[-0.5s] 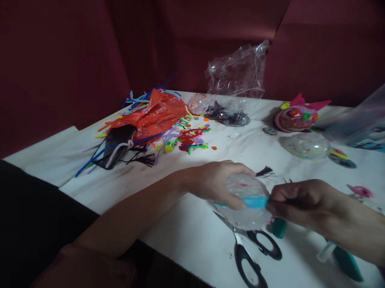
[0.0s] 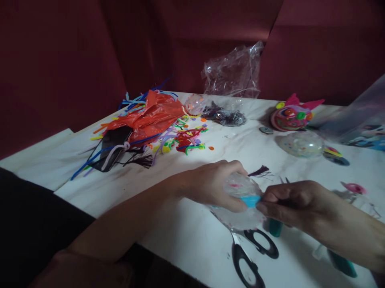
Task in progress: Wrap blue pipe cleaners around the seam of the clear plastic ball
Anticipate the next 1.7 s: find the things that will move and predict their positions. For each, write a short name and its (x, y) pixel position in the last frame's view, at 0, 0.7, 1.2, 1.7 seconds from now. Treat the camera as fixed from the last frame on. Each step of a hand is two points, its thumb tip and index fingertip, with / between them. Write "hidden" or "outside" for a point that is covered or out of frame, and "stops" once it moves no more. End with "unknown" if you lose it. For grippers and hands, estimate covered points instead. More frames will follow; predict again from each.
right hand: (256, 210)/(268, 223) (255, 201)/(272, 220) (252, 208)/(272, 224) (259, 218)/(280, 239)

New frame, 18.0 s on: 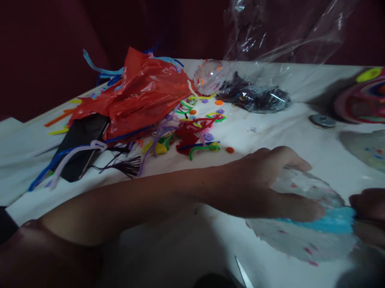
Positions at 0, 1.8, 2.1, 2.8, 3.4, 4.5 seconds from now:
clear plastic ball with pink specks: (304, 216) (301, 220) (300, 220) (300, 220) (298, 220) (292, 231)
light blue pipe cleaner: (332, 221) (335, 223) (333, 221) (325, 216) (329, 219) (305, 232)
left hand: (336, 217)/(316, 174) (341, 238)/(313, 185) (334, 237)/(312, 183) (364, 251)/(307, 173) (340, 246)/(300, 172) unknown

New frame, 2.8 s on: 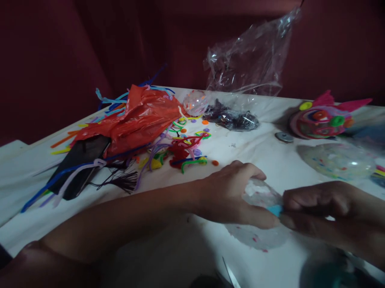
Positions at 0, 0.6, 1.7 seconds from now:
clear plastic ball with pink specks: (259, 214) (258, 215) (252, 222)
light blue pipe cleaner: (275, 210) (275, 212) (259, 221)
left hand: (285, 226)/(263, 180) (276, 226)/(260, 180) (289, 221)/(256, 183)
right hand: (272, 218)/(301, 236) (283, 216)/(301, 237) (284, 231)/(308, 243)

